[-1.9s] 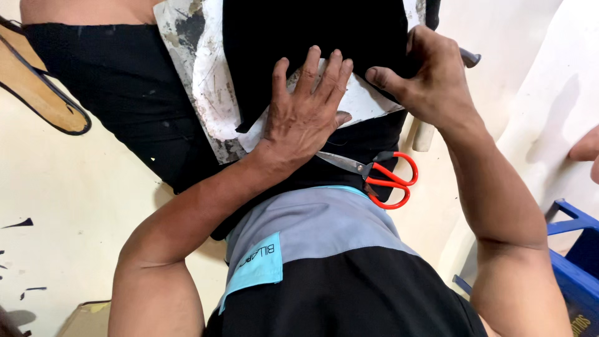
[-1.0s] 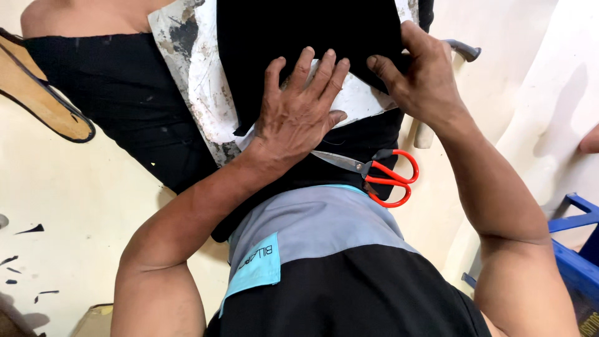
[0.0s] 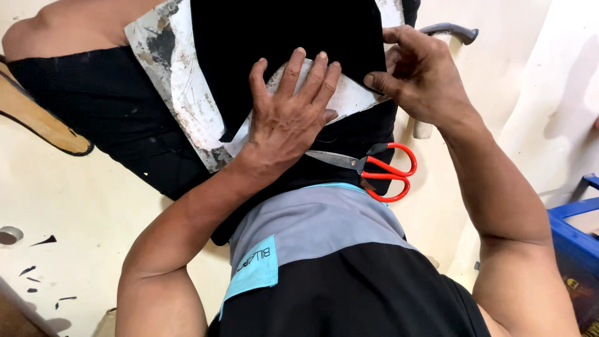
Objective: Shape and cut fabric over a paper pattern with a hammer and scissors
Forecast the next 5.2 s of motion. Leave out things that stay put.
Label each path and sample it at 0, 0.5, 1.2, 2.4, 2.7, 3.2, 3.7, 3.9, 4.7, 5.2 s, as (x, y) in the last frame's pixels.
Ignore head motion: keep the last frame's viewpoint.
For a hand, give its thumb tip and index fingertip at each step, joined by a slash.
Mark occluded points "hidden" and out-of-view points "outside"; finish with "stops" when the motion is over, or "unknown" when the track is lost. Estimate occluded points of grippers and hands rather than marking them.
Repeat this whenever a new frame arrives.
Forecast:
black fabric shoe upper with gray backing: (288, 23) (286, 25) (287, 27) (287, 20) (309, 12) (318, 10) (348, 10) (353, 10) (344, 32) (347, 36)
left hand: (333, 112)/(337, 63) (342, 112)/(346, 69) (345, 118)/(361, 78) (355, 130)/(379, 87) (351, 144)/(364, 118) (337, 122)/(337, 81) (311, 87)/(317, 68) (310, 104)/(316, 67) (302, 123)/(305, 97) (305, 118)/(315, 91)
right hand: (365, 79)/(372, 45) (373, 82)/(380, 52) (377, 86)/(386, 58) (386, 78)/(395, 61) (373, 27)/outside (374, 5)/outside (365, 46)/outside (366, 48)/outside (364, 82)/outside outside

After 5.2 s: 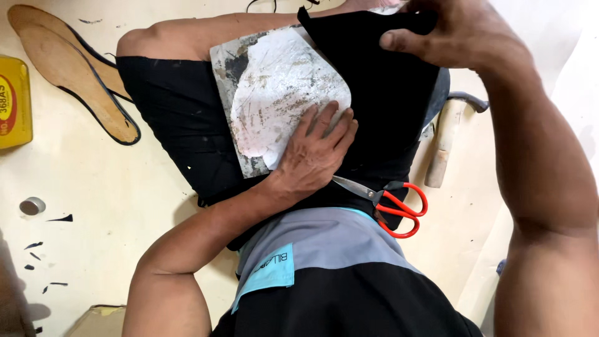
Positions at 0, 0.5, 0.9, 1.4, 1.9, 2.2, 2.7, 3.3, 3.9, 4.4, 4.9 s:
black fabric shoe upper with gray backing: (388, 84) (393, 97) (390, 103) (392, 90) (395, 107) (393, 100) (391, 100) (387, 98) (382, 106) stops
left hand: (342, 143)/(354, 122) (345, 142)/(351, 111) (409, 24)/(353, 56) (342, 45)/(352, 14) (317, 67)/(319, 55) (311, 73)/(311, 52) (308, 42)/(298, 52) (309, 36)/(292, 47) (312, 32)/(294, 42) (312, 33)/(292, 41) (313, 36)/(296, 35)
right hand: (386, 42)/(404, 6) (397, 77)/(389, 42) (377, 85)/(376, 64) (389, 93)/(396, 83) (318, 91)/(325, 32) (331, 60)/(346, 53) (333, 57)/(351, 52) (329, 53)/(352, 55) (331, 50)/(355, 60) stops

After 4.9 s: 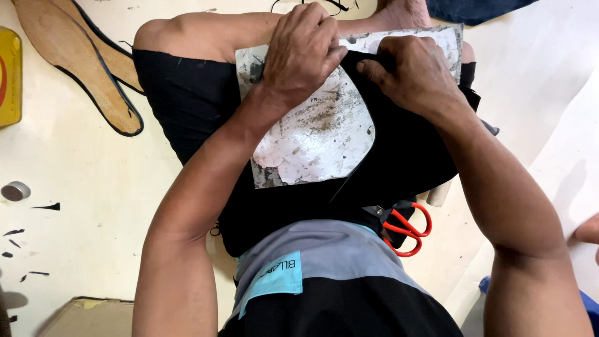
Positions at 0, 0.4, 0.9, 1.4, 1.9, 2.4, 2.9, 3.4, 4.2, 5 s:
left hand: (346, 48)/(329, 45) (335, 66)/(345, 63) (332, 77)/(343, 64) (335, 83)/(353, 66) (369, 151)/(351, 66) (365, 139)/(354, 68) (356, 120)/(355, 69) (356, 120)/(354, 74) (346, 130)/(359, 83) (350, 145)/(366, 93)
right hand: (362, 64)/(391, 76) (363, 67)/(395, 76) (376, 94)/(398, 70) (376, 96)/(402, 68) (383, 106)/(402, 73) (384, 106)/(404, 80) (385, 106)/(404, 78) (385, 106)/(407, 81) (376, 98)/(415, 89) (387, 110)/(399, 66)

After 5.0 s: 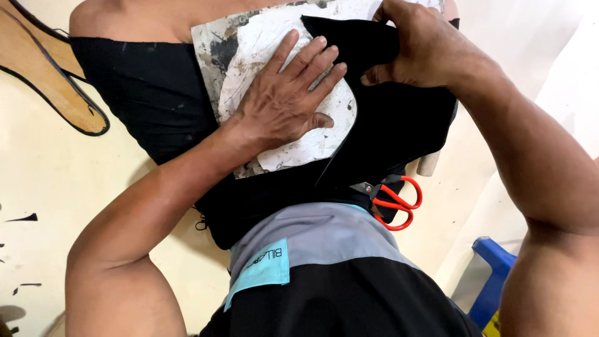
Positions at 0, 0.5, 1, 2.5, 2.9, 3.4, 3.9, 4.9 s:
black fabric shoe upper with gray backing: (398, 105) (398, 85) (397, 95) (393, 99) (395, 99) (396, 92) (394, 91) (416, 61)
left hand: (333, 125)/(344, 66) (362, 137)/(345, 61) (359, 138)/(343, 64) (358, 140)/(351, 77) (357, 138)/(358, 83) (363, 134)/(365, 98) (363, 133)/(366, 97) (373, 143)/(377, 86)
right hand: (368, 83)/(378, 32) (374, 85)/(382, 17) (376, 78)/(384, 68) (371, 84)/(381, 66) (371, 85)/(375, 64) (378, 89)/(383, 43) (385, 92)/(389, 46) unknown

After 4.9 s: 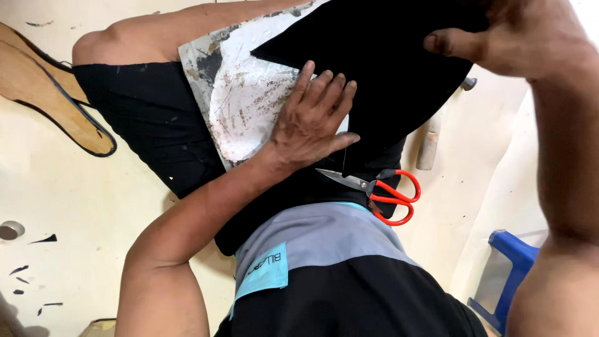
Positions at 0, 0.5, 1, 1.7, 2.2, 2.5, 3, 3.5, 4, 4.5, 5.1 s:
black fabric shoe upper with gray backing: (388, 56) (383, 68) (385, 53) (375, 55) (379, 63) (379, 64) (371, 72) (371, 60) (373, 62) (368, 56) (378, 73)
left hand: (360, 139)/(354, 84) (364, 136)/(361, 80) (372, 130)/(377, 76) (378, 144)/(404, 104) (352, 137)/(367, 106) (355, 138)/(346, 82) (356, 139)/(339, 69) (360, 131)/(309, 38) (367, 132)/(354, 83) (380, 128)/(371, 65) (352, 145)/(364, 97)

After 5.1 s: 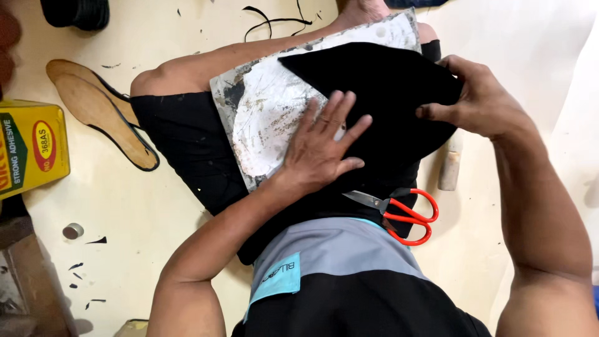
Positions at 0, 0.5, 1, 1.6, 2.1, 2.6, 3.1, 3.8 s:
black fabric shoe upper with gray backing: (384, 95) (374, 103) (373, 106) (382, 100) (366, 80) (360, 79) (348, 89) (348, 92)
left hand: (362, 163)/(370, 117) (349, 163)/(338, 99) (351, 157)/(335, 88) (372, 154)/(375, 91) (382, 142)/(379, 98) (387, 126)/(378, 74) (359, 121)/(347, 107) (351, 117)/(343, 107)
right hand: (419, 108)/(431, 79) (335, 76)/(333, 43) (342, 60)/(348, 50) (385, 74)/(408, 67) (417, 84)/(431, 79) (399, 69)/(409, 74) (365, 119)/(356, 103) (362, 107)/(368, 85)

